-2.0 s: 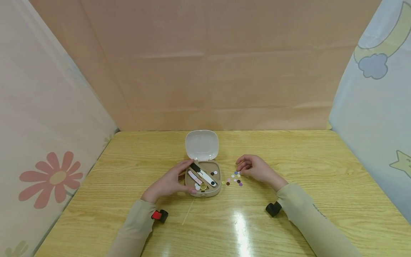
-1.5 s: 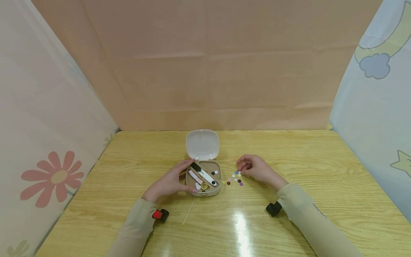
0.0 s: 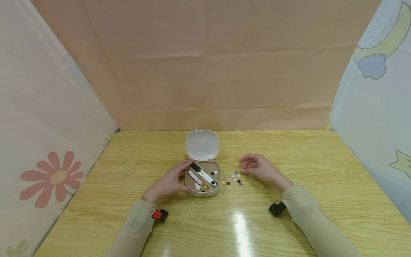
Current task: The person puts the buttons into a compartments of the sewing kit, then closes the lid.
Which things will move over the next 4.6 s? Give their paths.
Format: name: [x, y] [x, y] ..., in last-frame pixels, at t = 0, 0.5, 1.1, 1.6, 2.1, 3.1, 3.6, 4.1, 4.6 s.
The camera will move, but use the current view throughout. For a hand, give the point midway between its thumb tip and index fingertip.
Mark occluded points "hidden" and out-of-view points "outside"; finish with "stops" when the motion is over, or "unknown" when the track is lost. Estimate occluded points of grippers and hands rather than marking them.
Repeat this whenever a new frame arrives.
pale pink button: [243, 171] [244, 170] [240, 169] [234, 170] [230, 169] [221, 167] [219, 165] [213, 166] [211, 167]
right hand: [245, 169] [246, 168] [244, 165] [239, 166] [234, 166] [224, 164] [221, 163] [216, 163] [215, 164]

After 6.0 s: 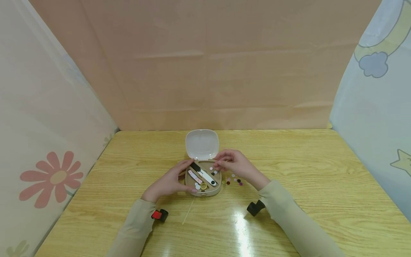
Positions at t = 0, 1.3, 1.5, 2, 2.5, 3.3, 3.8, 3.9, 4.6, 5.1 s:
right hand: [219, 163] [237, 166] [239, 166] [242, 168] [243, 170] stops

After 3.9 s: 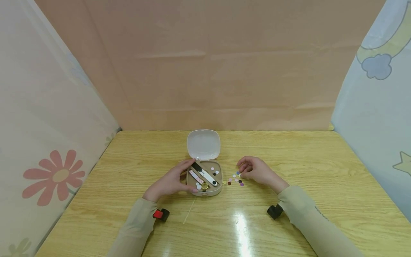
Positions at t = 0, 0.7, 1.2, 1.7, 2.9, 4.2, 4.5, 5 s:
cream button: [240, 176] [240, 175] [241, 174] [244, 173] [242, 166] [230, 165] [224, 165] [218, 166]
right hand: [243, 173] [244, 174] [244, 172] [246, 171] [246, 163] [233, 160] [228, 162] [221, 163]

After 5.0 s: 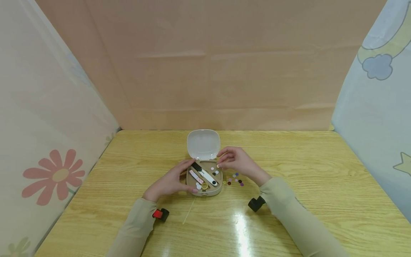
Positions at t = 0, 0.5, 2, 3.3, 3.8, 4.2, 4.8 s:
right hand: [221, 163] [218, 164] [224, 162] [243, 172] [245, 176] [246, 178] [245, 181]

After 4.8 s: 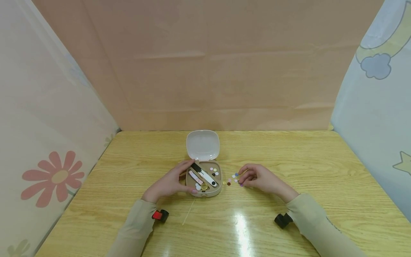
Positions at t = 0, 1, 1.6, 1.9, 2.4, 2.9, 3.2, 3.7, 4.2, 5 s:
purple button: [241, 185] [241, 185] [242, 184] [241, 184] [241, 185] [242, 185] [242, 185] [243, 183] [244, 179] [242, 171]
right hand: [245, 182] [243, 183] [243, 182] [243, 182] [243, 182] [244, 183] [244, 183] [245, 182] [245, 177] [246, 167]

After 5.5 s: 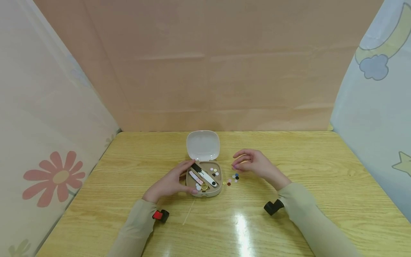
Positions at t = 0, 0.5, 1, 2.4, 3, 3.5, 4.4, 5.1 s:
purple button: [235, 166] [228, 165] [220, 166] [212, 171] stops
right hand: [239, 163] [230, 162] [222, 164] [218, 165] [224, 164] [233, 165] [240, 168] [240, 171]

